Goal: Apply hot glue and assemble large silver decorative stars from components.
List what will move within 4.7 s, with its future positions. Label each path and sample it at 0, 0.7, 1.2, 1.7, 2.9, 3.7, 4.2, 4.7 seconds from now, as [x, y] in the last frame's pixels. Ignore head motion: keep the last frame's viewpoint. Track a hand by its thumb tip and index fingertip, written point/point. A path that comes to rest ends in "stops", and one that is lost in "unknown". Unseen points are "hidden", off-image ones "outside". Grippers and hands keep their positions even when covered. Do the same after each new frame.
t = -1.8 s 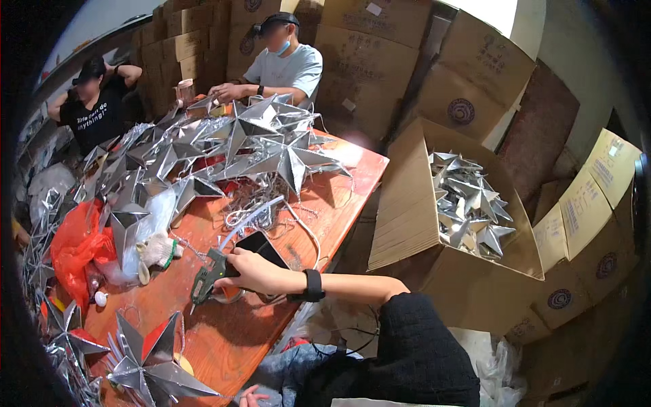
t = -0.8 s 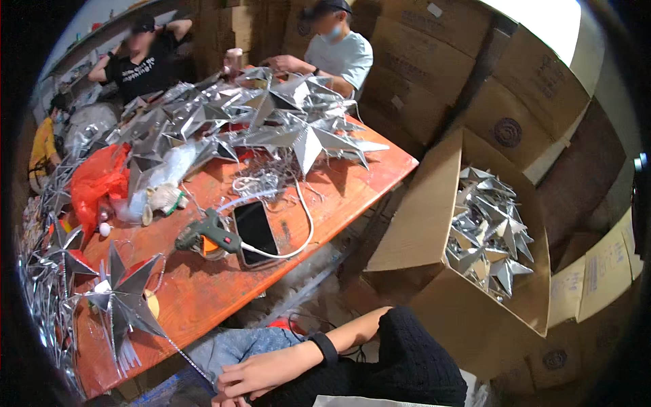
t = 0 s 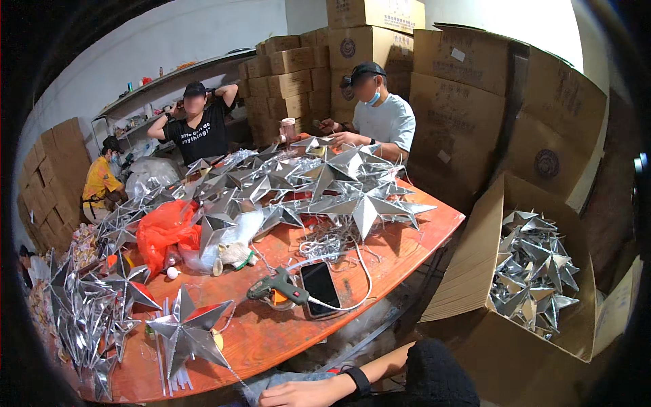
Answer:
large silver star with beaded trim: [183, 326] [183, 326] [182, 327] [183, 326] [185, 329] [197, 323] [192, 328] [180, 333]
left hand: outside [229, 379]/[232, 364] [218, 363]/[236, 356] [223, 363]/[237, 361] [224, 366]/[241, 362] [223, 359]/[243, 350] [216, 369]/[220, 357] [226, 396]/[196, 390]
right hand: outside outside [301, 400]/[290, 398] [211, 307]/[211, 303] [192, 327]/[189, 320] [222, 284]/[211, 266] [253, 296]/[255, 299] [291, 308]/[302, 319]

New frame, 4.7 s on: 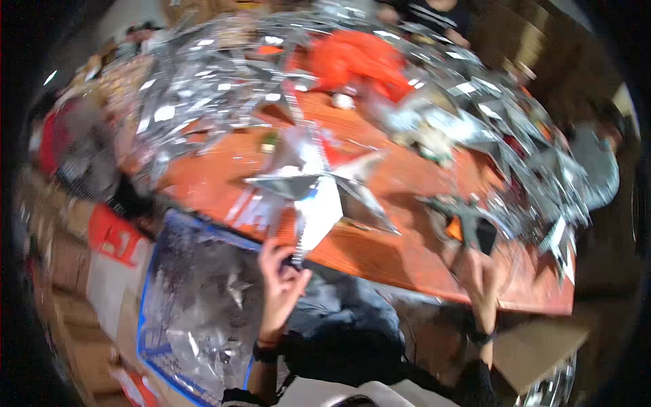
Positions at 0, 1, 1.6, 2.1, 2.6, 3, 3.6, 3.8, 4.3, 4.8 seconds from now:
dark green hot glue gun: [460, 214] [498, 221] [413, 264] [399, 257] [413, 276] [412, 270] [419, 239] [409, 220] [408, 212] [399, 173]
large silver star with beaded trim: [323, 178] [336, 170] stops
left hand: [307, 273]/[277, 243] [275, 223]/[269, 208] [298, 253]/[301, 242] [334, 261]/[337, 254] [349, 288]/[353, 296] [356, 293]/[362, 297] [356, 297]/[361, 304] [358, 306]/[361, 314] stops
right hand: [467, 257]/[463, 274] [483, 253]/[486, 254] [414, 289]/[423, 262] [403, 289]/[407, 269] [412, 299]/[421, 276] [415, 286]/[421, 271] [419, 259]/[428, 242] [411, 238]/[415, 228] [411, 229]/[414, 220] [403, 192]/[404, 203]

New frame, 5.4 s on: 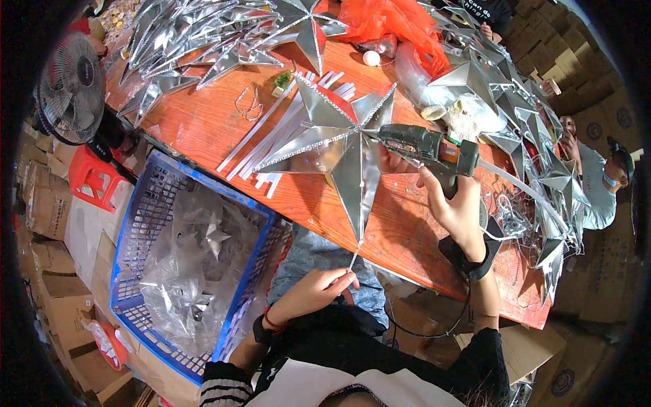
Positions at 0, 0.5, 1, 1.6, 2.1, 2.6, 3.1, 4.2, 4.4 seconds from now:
dark green hot glue gun: [427, 149] [429, 160] [484, 204] [479, 213] stops
left hand: [352, 278]/[354, 285] [349, 279]/[352, 286] [349, 287]/[348, 294] [365, 278]/[377, 307] [364, 319]/[380, 319] [335, 197]/[348, 166] [354, 174]/[359, 149] [352, 176]/[361, 149] [322, 169]/[333, 134]
right hand: [426, 170]/[427, 187] [422, 189]/[431, 179] [481, 227]/[489, 227] [393, 316]/[391, 305] [401, 333]/[398, 321] [387, 136]/[391, 126] [370, 137]/[372, 127] [449, 217]/[469, 205] [591, 355]/[578, 353]

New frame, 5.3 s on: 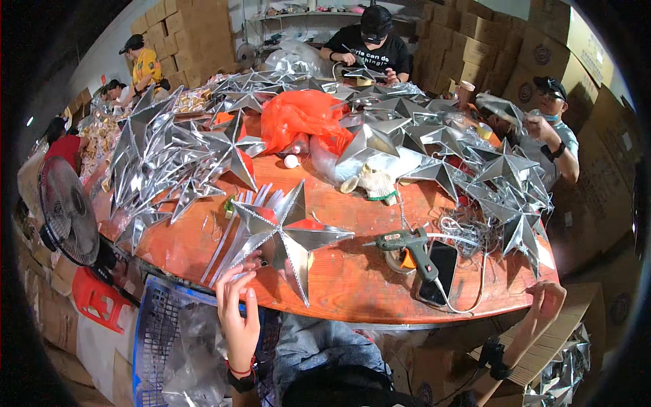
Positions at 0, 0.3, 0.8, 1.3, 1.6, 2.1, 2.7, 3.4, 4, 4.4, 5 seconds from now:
large silver star with beaded trim: [280, 230] [280, 230] [280, 230] [280, 230] [280, 230] [279, 228] [278, 224] [275, 212] [277, 222] [276, 229] [275, 233]
left hand: [250, 292]/[252, 276] [250, 303]/[255, 298] [261, 303]/[267, 299] [279, 304]/[273, 294] [303, 310]/[276, 292] [320, 299]/[280, 282] [311, 287]/[280, 277] [272, 277]/[253, 262] [233, 265]/[230, 246] [238, 274]/[234, 251] [271, 313]/[269, 294]
right hand: [541, 280]/[542, 283] [526, 276]/[531, 273] [513, 266]/[517, 258] [486, 255]/[497, 245] [468, 246]/[475, 236] [449, 249]/[448, 239] [381, 310]/[379, 297] [343, 371]/[330, 359] [347, 357]/[336, 349] [391, 334]/[380, 337] [422, 258]/[433, 250]

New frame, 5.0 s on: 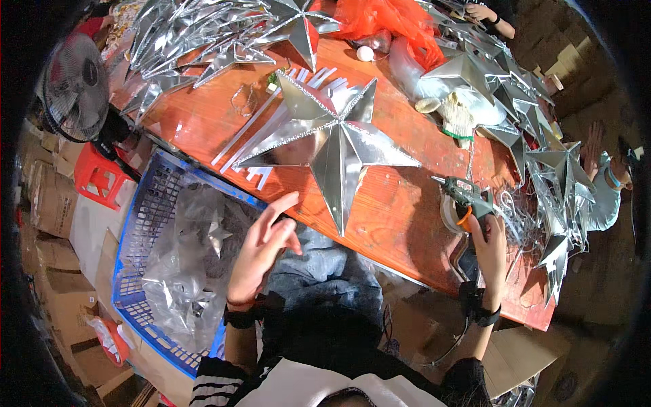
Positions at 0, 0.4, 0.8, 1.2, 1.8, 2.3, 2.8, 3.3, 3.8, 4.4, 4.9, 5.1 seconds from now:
dark green hot glue gun: [470, 199] [460, 224] [416, 244] [408, 240] [423, 202] [414, 188] [422, 147] [420, 146] [419, 152] [429, 180] [470, 201] [469, 198]
left hand: [292, 224]/[295, 197] [345, 258]/[348, 244] [344, 265]/[344, 268] [342, 269]/[342, 277] [343, 271]/[339, 276] [344, 269]/[342, 274] [345, 269]/[345, 277] [347, 270]/[344, 272] [346, 270]/[344, 274] [337, 267]/[338, 273] [335, 270]/[340, 275] [329, 277]/[334, 284]
right hand: [473, 221]/[484, 218] [453, 257]/[472, 230] [413, 269]/[420, 245] [408, 264]/[418, 241] [415, 231]/[430, 205] [418, 213]/[426, 194] [416, 178]/[424, 163] [412, 177]/[420, 164] [413, 182]/[423, 165] [429, 207]/[444, 184] [469, 213]/[485, 216] [470, 215]/[487, 219]

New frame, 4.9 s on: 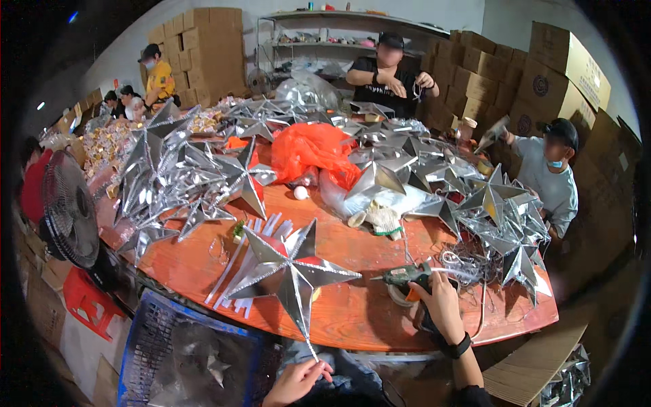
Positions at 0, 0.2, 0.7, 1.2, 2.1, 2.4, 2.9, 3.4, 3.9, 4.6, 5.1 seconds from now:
left hand: [321, 366]/[328, 370] [320, 373]/[327, 378] [317, 389]/[328, 397] [303, 396]/[309, 395] [276, 346]/[294, 347] [282, 315]/[298, 318] [296, 322]/[303, 315] [298, 318]/[304, 322] [300, 323]/[306, 320] [298, 325]/[307, 319] [305, 339]/[305, 318]
right hand: [415, 287]/[431, 282] [415, 288]/[432, 283] [350, 372]/[347, 364] outside/[311, 397] outside/[309, 406] [321, 391]/[308, 383] [304, 327]/[302, 318] [307, 258]/[306, 247] [303, 265]/[305, 256] [301, 265]/[301, 258] [298, 261]/[299, 254]

